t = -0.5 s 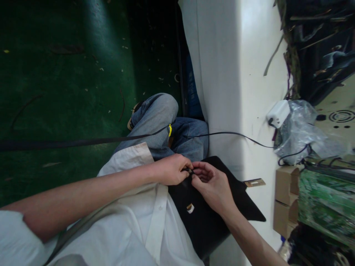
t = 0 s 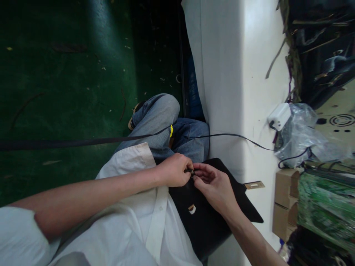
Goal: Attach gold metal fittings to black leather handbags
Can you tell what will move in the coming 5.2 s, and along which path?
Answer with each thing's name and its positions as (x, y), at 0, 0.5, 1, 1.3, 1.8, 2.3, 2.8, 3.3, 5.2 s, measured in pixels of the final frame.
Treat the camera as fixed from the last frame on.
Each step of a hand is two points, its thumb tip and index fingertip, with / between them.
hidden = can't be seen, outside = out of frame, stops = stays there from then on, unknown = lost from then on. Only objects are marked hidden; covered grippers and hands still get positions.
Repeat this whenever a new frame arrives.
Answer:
right hand: (194, 178)/(190, 167) (193, 176)/(191, 168) (193, 177)/(191, 170) (193, 176)/(192, 167) (193, 177)/(192, 171) (200, 181)/(195, 168) (200, 184)/(194, 178) (198, 184)/(195, 178) (320, 193)/(310, 193)

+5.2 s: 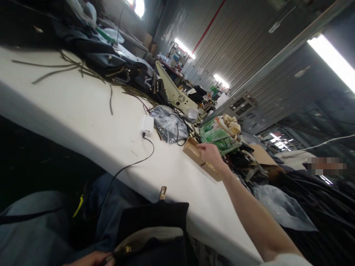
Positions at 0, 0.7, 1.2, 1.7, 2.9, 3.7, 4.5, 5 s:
black leather handbag: hidden (145, 264) (144, 263) (143, 263) outside outside outside outside

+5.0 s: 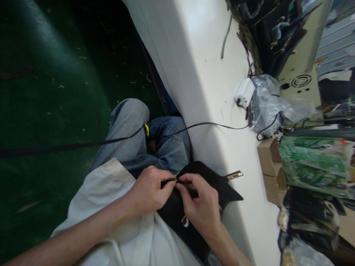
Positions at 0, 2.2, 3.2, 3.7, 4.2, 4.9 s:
black leather handbag: (194, 211) (207, 191) (203, 201) (203, 200) (202, 199) (200, 203)
right hand: (182, 184)/(181, 183) (183, 183)/(177, 175) (183, 188)/(177, 179) unknown

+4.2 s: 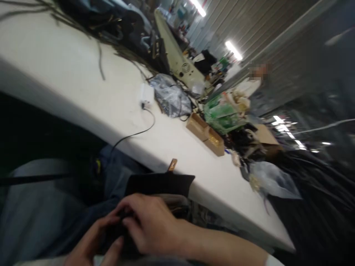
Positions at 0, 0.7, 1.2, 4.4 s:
black leather handbag: (155, 207) (146, 218) (149, 220) (162, 63)
left hand: (124, 226)/(122, 215) (109, 259)/(116, 237) (112, 261)/(112, 221) (90, 82)/(91, 88)
right hand: (124, 227)/(112, 215) (125, 238)/(113, 229) (125, 250)/(119, 226) (185, 47)/(180, 56)

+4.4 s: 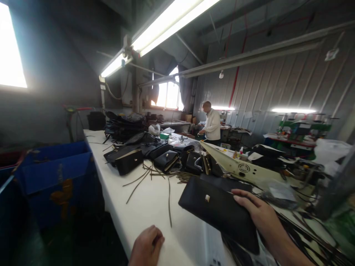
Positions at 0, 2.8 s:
black leather handbag: (219, 211) (169, 192)
left hand: (161, 238)/(161, 244) (179, 220)/(186, 214)
right hand: (239, 197)/(236, 193) (155, 149)/(153, 150)

